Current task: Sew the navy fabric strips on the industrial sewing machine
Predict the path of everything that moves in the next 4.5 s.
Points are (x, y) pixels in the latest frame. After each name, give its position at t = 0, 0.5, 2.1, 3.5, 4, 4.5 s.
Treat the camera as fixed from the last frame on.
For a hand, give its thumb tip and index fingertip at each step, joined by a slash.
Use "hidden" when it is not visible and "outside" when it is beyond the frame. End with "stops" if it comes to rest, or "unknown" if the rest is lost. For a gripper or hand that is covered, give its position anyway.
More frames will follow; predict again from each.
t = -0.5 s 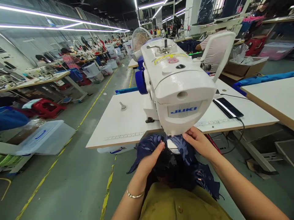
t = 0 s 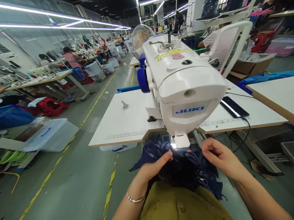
left hand: (171, 151)/(171, 157) (175, 161)/(182, 169) (172, 141)/(175, 138) unknown
right hand: (203, 150)/(203, 152) (196, 160)/(190, 158) (189, 122)/(188, 125) (186, 142)/(179, 142) (190, 136)/(184, 137) (182, 134)/(180, 129)

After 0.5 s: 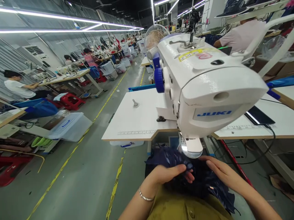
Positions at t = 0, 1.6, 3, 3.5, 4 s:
navy patterned garment: (186, 174) (183, 167) (184, 170) (185, 168) (185, 166)
left hand: (185, 164)/(192, 173) (183, 143)/(185, 140) unknown
right hand: (207, 165)/(200, 163) (202, 125)/(201, 128) (199, 146)/(191, 144) (204, 140)/(197, 140) (194, 137)/(191, 132)

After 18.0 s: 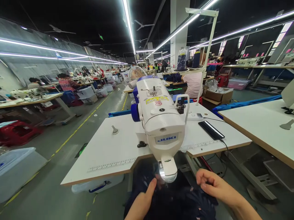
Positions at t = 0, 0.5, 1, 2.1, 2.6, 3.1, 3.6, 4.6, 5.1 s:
navy patterned garment: (168, 199) (171, 212) (173, 210) (172, 206) (166, 199) (164, 186) (164, 189) (166, 194) (167, 197)
left hand: (156, 185)/(155, 186) (181, 211)/(186, 217) outside (159, 198)/(165, 212) (161, 165)/(159, 174) (163, 162)/(158, 159) (164, 162)/(163, 167) unknown
right hand: (199, 185)/(198, 186) (184, 194)/(174, 184) (185, 198)/(176, 201) (175, 175)/(175, 173) (174, 161)/(176, 164) unknown

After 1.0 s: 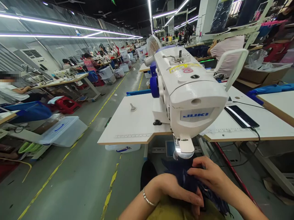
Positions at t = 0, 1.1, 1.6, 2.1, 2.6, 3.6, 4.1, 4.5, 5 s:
navy patterned garment: (186, 178) (185, 176) (179, 169) (178, 159) (178, 161) (179, 165) stops
left hand: (208, 201)/(197, 216) (173, 167)/(177, 178) (176, 142)/(174, 149) (179, 139)/(174, 136) (180, 139)/(178, 143) unknown
right hand: (198, 172)/(188, 172) (191, 153)/(190, 151) (190, 140)/(193, 143) unknown

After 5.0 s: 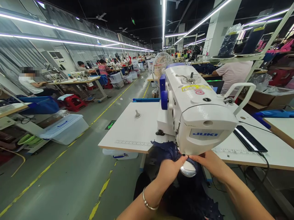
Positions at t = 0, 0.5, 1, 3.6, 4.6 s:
navy patterned garment: (181, 185) (183, 183) (183, 184) hidden (172, 192)
right hand: (189, 153)/(186, 145) (198, 155)/(196, 153) (198, 156)/(198, 155) unknown

